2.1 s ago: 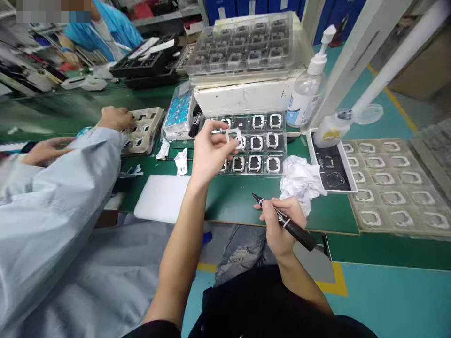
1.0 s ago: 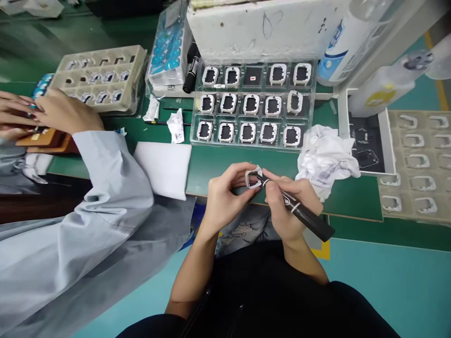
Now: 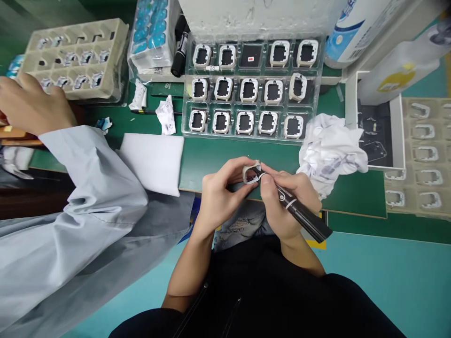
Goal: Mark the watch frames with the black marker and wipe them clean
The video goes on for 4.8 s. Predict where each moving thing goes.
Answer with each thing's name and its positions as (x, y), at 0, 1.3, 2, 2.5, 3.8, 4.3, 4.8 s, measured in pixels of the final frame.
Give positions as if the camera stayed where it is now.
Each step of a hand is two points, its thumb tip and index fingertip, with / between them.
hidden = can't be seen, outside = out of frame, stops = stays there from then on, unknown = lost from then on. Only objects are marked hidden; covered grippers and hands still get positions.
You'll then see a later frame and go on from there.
black marker: (295, 207) (292, 207) (293, 207) (295, 205) (298, 206) (296, 217) (297, 217)
left hand: (261, 182)/(254, 164) (263, 184)/(253, 164) (264, 186)/(253, 165) (265, 187)/(254, 165) (268, 191)/(251, 163) stops
right hand: (260, 177)/(265, 185) (257, 175)/(261, 184) (260, 176)/(264, 185) (262, 176)/(265, 184) (263, 180)/(270, 186) (265, 190)/(266, 197) (265, 189)/(268, 195)

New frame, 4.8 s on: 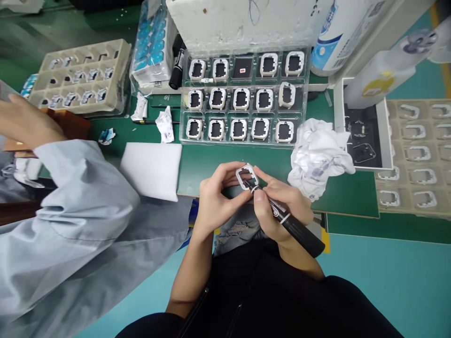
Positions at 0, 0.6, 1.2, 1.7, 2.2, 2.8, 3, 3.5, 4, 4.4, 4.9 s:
black marker: (285, 218) (322, 206) (310, 204) (308, 205) (309, 204) (310, 205) (309, 206) (309, 207) (290, 198) (284, 199) (284, 201)
white watch frame: (247, 177) (244, 104) (246, 66) (244, 67) stops
white watch frame: (268, 65) (268, 65) (268, 65) (268, 65) (242, 108) (236, 164) (236, 161) (243, 166) (245, 171) stops
left hand: (261, 192)/(246, 167) (250, 124)/(244, 97) (246, 69)/(245, 49) (265, 79)/(265, 58) (250, 111)/(241, 103) (237, 175)/(246, 150) (239, 171)/(233, 143) (249, 176)/(244, 161) (254, 184)/(246, 164) (259, 184)/(244, 168) (258, 184)/(245, 169)
right hand: (256, 192)/(257, 198) (292, 176)/(296, 186) (283, 177)/(287, 186) (282, 177)/(287, 187) (282, 179)/(286, 187) (281, 178)/(286, 184) (280, 178)/(286, 185) (280, 180)/(286, 185) (262, 172)/(268, 185) (255, 175)/(259, 183) (252, 176)/(257, 184)

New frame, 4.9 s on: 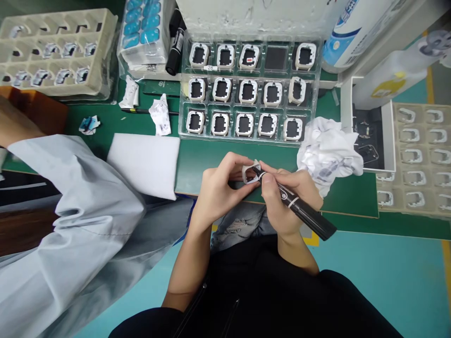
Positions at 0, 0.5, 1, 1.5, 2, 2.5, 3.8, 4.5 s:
left hand: (264, 183)/(251, 167) (267, 186)/(251, 168) (269, 186)/(251, 169) (268, 188)/(253, 167) (269, 188)/(253, 167) (268, 189)/(252, 167) (273, 191)/(254, 163) (260, 180)/(255, 162)

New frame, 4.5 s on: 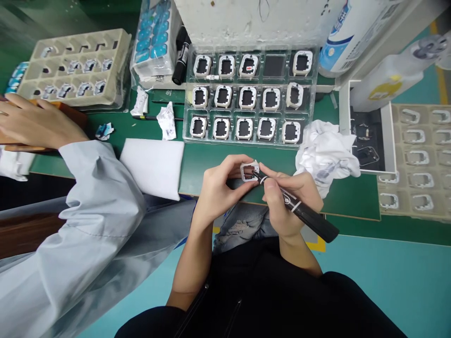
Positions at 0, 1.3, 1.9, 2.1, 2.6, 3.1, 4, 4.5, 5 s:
black marker: (296, 206) (337, 209) (332, 208) (332, 206) (336, 210) (329, 210) (289, 202) stops
white watch frame: (250, 171) (281, 85) (276, 74) (275, 71) (273, 64) stops
white watch frame: (302, 63) (302, 63) (302, 63) (307, 63) (260, 168) (251, 175) (245, 171) stops
left hand: (259, 182)/(253, 164) (284, 103)/(278, 76) (294, 77)/(296, 75) (297, 73)/(298, 74) (259, 174)/(263, 168) (254, 184)/(260, 159) (257, 182)/(251, 163) (259, 184)/(252, 166) (257, 183)/(253, 166)
right hand: (262, 181)/(271, 187) (320, 179)/(319, 191) (314, 179)/(314, 190) (312, 178)/(312, 189) (316, 179)/(316, 191) (308, 178)/(313, 187) (256, 179)/(266, 183) (255, 177)/(263, 182) (256, 175)/(260, 182)

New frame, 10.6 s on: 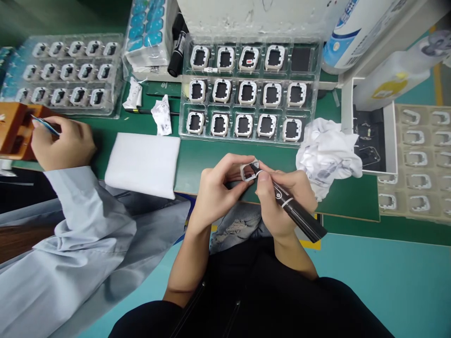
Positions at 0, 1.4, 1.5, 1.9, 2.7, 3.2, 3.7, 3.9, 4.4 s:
black marker: (290, 205) (294, 207) (294, 207) (294, 207) (291, 208) (294, 209) (343, 216) (331, 212) (327, 210)
white watch frame: (250, 170) (246, 172) (246, 172) (246, 170) (246, 169) (247, 168) (270, 127) (304, 58) (314, 54)
left hand: (256, 181)/(253, 161) (266, 198)/(247, 162) (266, 198)/(247, 163) (259, 185)/(249, 160) (262, 187)/(248, 161) (262, 183)/(249, 158) (273, 147)/(265, 119) (296, 84)/(297, 57) (287, 112)/(279, 104)
right hand: (259, 174)/(263, 181) (261, 179)/(270, 185) (262, 179)/(270, 186) (261, 179)/(271, 187) (258, 180)/(267, 185) (260, 183)/(268, 187) (316, 182)/(320, 193) (307, 179)/(311, 188) (302, 179)/(306, 187)

